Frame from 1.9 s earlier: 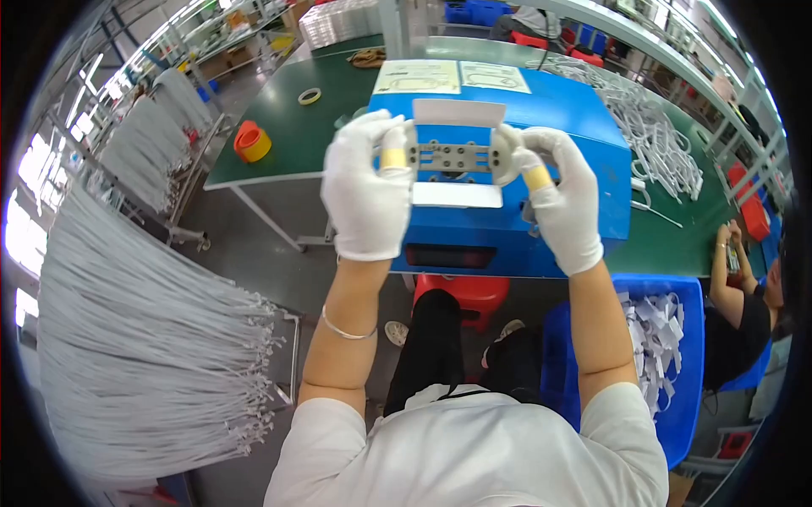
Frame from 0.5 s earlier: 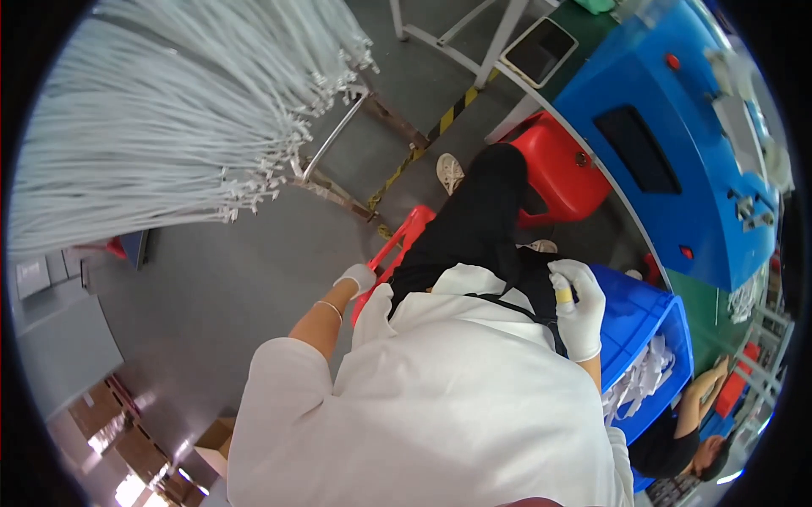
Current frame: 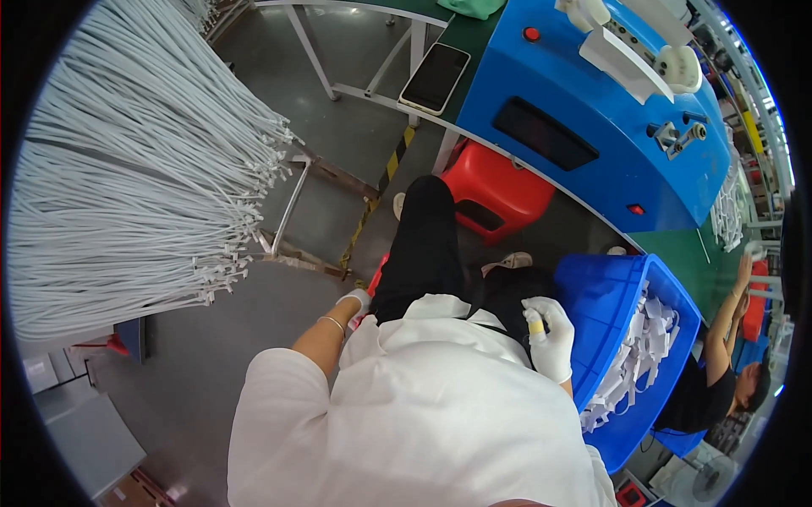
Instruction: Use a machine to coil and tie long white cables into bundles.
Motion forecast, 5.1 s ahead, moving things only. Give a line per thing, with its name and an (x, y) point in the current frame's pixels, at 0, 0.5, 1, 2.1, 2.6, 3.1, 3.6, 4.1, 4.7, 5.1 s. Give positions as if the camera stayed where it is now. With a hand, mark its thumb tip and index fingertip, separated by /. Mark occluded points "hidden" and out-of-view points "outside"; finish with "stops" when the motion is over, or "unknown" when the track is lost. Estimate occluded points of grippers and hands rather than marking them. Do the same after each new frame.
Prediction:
red plastic stool: (378, 279) (386, 275) (415, 292) hidden hidden (470, 277) stops
long white cable: hidden hidden hidden hidden (197, 86) (462, 217) (521, 243) (548, 150) (694, 194) (697, 155)
left hand: (369, 301)/(367, 309) (381, 288)/(376, 304) (377, 296)/(372, 310) (280, 73)/(277, 74) (201, 66)/(199, 69) (464, 188)/(472, 188) (565, 260)/(572, 264) outside outside outside
right hand: (531, 312)/(529, 306) (534, 284)/(530, 277) (543, 273)/(541, 266) (528, 310)/(529, 302) (524, 292)/(524, 283) (496, 219)/(469, 195) (587, 223)/(564, 212) (595, 126)/(566, 174) (712, 195)/(699, 204) (718, 159)/(710, 163)

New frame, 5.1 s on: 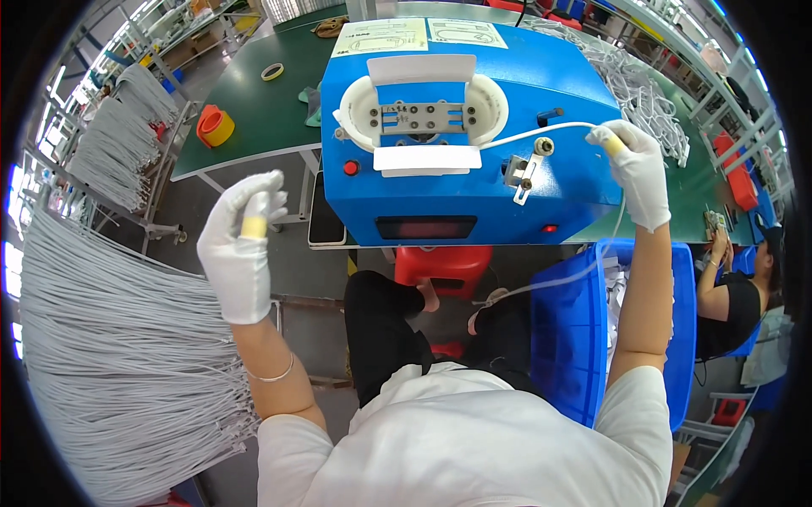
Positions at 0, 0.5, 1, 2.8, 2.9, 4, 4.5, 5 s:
white paper sleeve: (428, 158) (428, 158) (428, 158) (412, 165) (427, 169) (601, 154) hidden hidden
long white cable: (586, 125) (571, 154) (494, 103) (415, 115) (424, 123) (610, 176) hidden hidden
white paper sleeve: hidden hidden hidden hidden hidden (649, 256) (566, 121) (424, 155)
left hand: (261, 192)/(268, 175) (256, 160)/(264, 144) (464, 27)/(484, 36) (344, 58)/(351, 77) (302, 63)/(323, 68) (268, 189)/(276, 175) (520, 179)/(490, 171) (357, 81)/(349, 72)
right hand: (598, 128)/(593, 137) (607, 179)/(602, 193) (538, 39)/(544, 38) (397, 68)/(415, 67) (475, 51)/(474, 50) (655, 263)/(654, 258) (573, 226)/(568, 202) (503, 100)/(502, 79)

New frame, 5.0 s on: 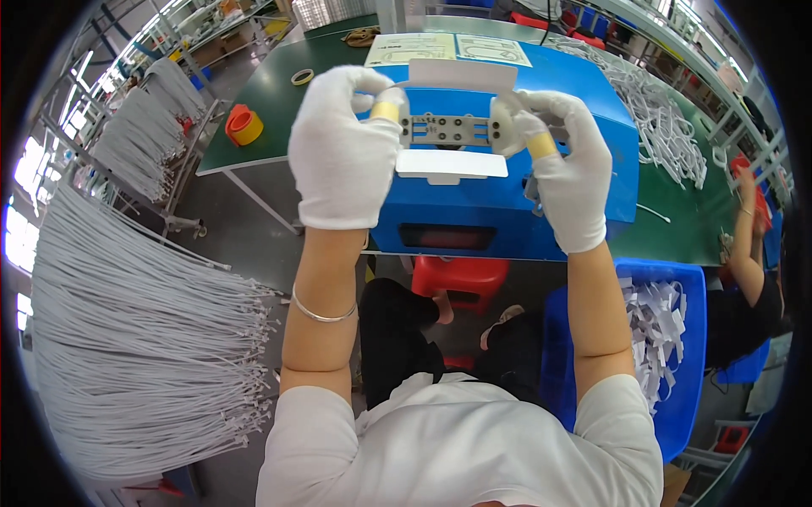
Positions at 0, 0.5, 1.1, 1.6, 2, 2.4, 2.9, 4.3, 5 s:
long white cable: hidden hidden (232, 276) (440, 307) (465, 276) (567, 243) (599, 144) (442, 124) (450, 121)
left hand: (390, 92)/(383, 83) (286, 233)/(275, 226) (229, 275)/(227, 273) (446, 322)/(454, 311) (340, 127)/(345, 112) (355, 126)/(357, 119) (302, 161)/(311, 149) (386, 88)/(399, 83) (418, 91)/(417, 85)
right hand: (525, 117)/(525, 97) (598, 202)/(591, 178) (488, 315)/(483, 305) (450, 298)/(440, 296) (450, 266)/(442, 275) (574, 243)/(569, 258) (612, 143)/(607, 153) (485, 90)/(464, 69) (450, 68)/(452, 78)

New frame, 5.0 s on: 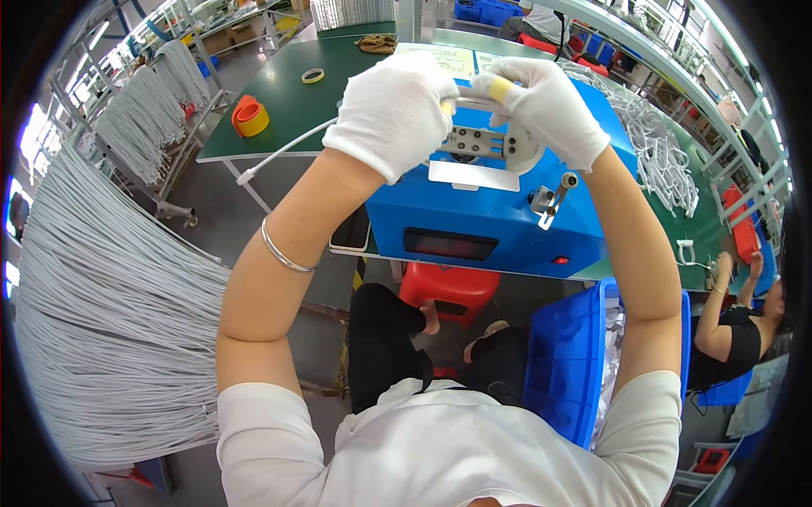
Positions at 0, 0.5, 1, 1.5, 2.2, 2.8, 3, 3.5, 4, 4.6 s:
white paper sleeve: (473, 175) (475, 175) (471, 183) (643, 219) stops
long white cable: (469, 133) (468, 133) (476, 147) (644, 220) stops
white paper sleeve: hidden hidden hidden hidden (648, 212) (496, 208) (491, 183) (471, 171) (478, 170) (478, 170)
left hand: (444, 101)/(443, 95) (446, 109)/(448, 88) (384, 71)/(391, 75) (271, 143)/(279, 130) (543, 218)/(536, 202) (482, 132)/(492, 118) (455, 105)/(456, 88) (423, 135)/(408, 113) (189, 263)/(188, 262) (454, 310)/(456, 302)
right hand: (477, 83)/(476, 92) (488, 109)/(482, 101) (508, 92)/(513, 91) (635, 279)/(636, 279) (647, 260)/(647, 250) (591, 197)/(583, 168) (567, 144)/(566, 117) (552, 146)/(543, 126) (554, 266)/(543, 255) (449, 286)/(441, 274)

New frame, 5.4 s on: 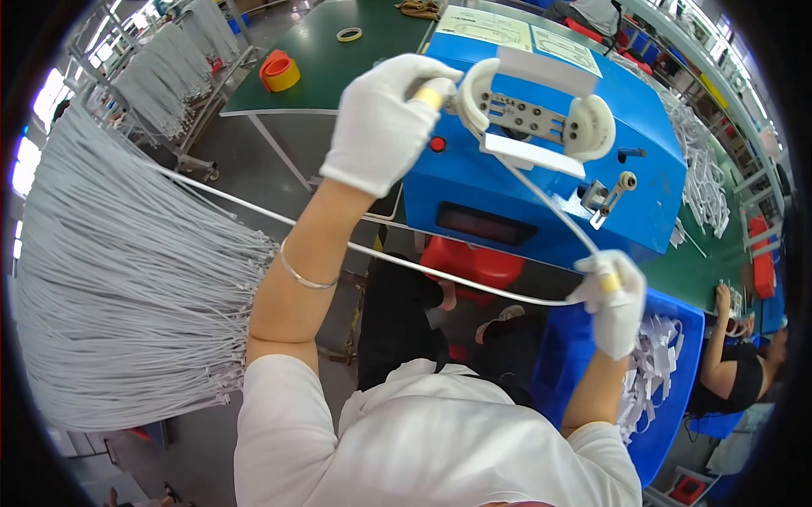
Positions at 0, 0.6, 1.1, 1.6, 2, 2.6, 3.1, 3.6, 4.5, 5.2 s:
white paper sleeve: (533, 156) (533, 156) (533, 156) (533, 156) (527, 153) (528, 154) (531, 154) (521, 158) (679, 234) (679, 234)
long white cable: (558, 302) (590, 310) (647, 215) (586, 127) (520, 110) (530, 110) (528, 109) (528, 114) (685, 236) (685, 236)
left hand: (446, 89)/(448, 78) (440, 360)/(448, 363) (498, 367)/(507, 365) (579, 104)/(594, 105) (478, 52)/(493, 51) (506, 67)/(499, 65) (499, 69)/(498, 52) (498, 57)/(473, 64) (336, 84)/(336, 69) (574, 153)/(580, 121)
right hand: (602, 254)/(586, 264) (667, 180)/(657, 187) (672, 240)/(660, 246) (635, 77)/(636, 71) (585, 64)/(570, 40) (550, 65)/(545, 66) (552, 78)/(545, 73) (540, 68)/(550, 72) (628, 351)/(629, 348) (610, 250)/(624, 229)

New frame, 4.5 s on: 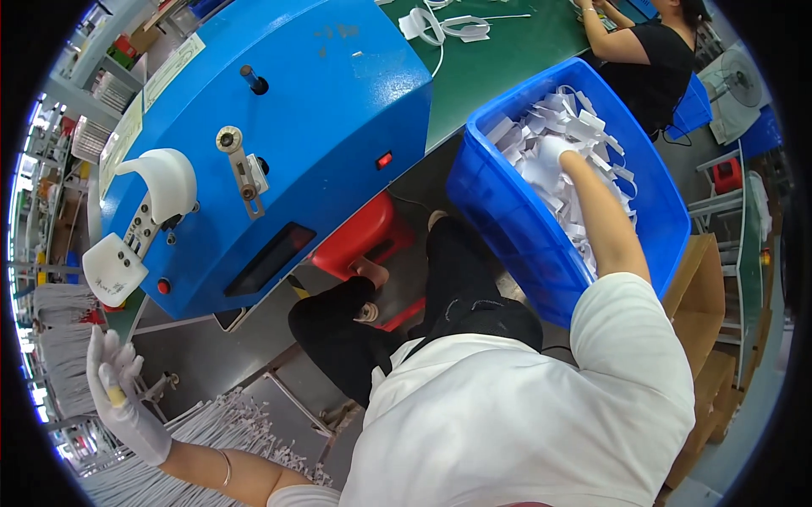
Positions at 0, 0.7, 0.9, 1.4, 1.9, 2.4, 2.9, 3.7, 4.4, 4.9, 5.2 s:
white paper sleeve: hidden (92, 260) (133, 291) (143, 293) (154, 271) stops
long white cable: hidden hidden hidden hidden hidden (191, 439) (273, 389) (350, 274) (338, 15) (365, 19) (347, 58)
left hand: (95, 359)/(94, 329) (132, 266)/(110, 237) (87, 263)/(69, 253) (124, 279)/(105, 267) (190, 440)/(187, 438) (222, 410)/(220, 406) (322, 318)/(323, 283) (111, 276)/(109, 258) (320, 330)/(316, 324) (320, 327)/(318, 319) (256, 338)/(273, 324)
right hand: (546, 154)/(545, 149) (239, 270)/(182, 284) (152, 202)/(125, 173) (169, 131)/(177, 112) (355, 108)/(327, 98) (342, 336)/(330, 325) (279, 334)/(284, 328) (352, 171)/(365, 189) (348, 0)/(354, 16) outside/(397, 22) (396, 50)/(408, 71)

